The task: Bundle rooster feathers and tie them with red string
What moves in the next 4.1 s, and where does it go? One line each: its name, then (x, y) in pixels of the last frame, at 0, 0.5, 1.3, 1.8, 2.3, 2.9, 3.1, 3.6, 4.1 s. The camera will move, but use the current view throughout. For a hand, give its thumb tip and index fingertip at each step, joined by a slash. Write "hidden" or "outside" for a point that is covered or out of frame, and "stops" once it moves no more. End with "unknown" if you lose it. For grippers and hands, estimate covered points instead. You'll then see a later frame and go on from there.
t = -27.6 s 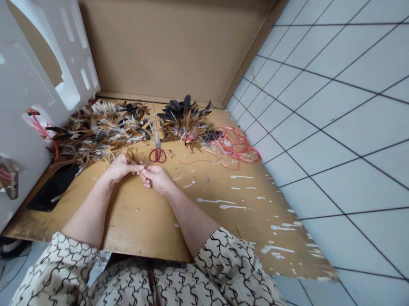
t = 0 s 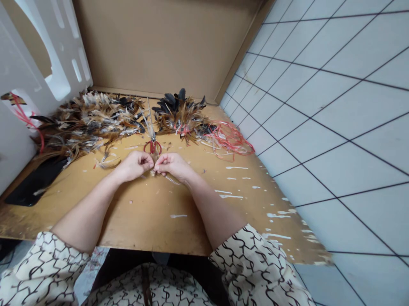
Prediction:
small bunch of brown rooster feathers: (162, 173) (162, 172) (153, 166) (153, 168) (154, 171) (155, 171) (155, 170) (152, 159) (151, 155)
short piece of red string: (154, 166) (153, 164) (152, 163) (151, 163) (152, 163) (153, 161) (152, 160) (152, 159) (151, 156)
left hand: (152, 166)/(151, 169) (155, 163)/(152, 165) (155, 167)/(154, 165) (154, 165)/(153, 162) (154, 166)/(151, 164) (151, 164)/(152, 162) (153, 164)/(152, 162) (148, 158)/(148, 157) (147, 153)/(144, 153)
right hand: (153, 168)/(156, 166) (153, 167)/(157, 164) (155, 163)/(153, 164) (157, 162)/(152, 164) (155, 160)/(154, 161) stops

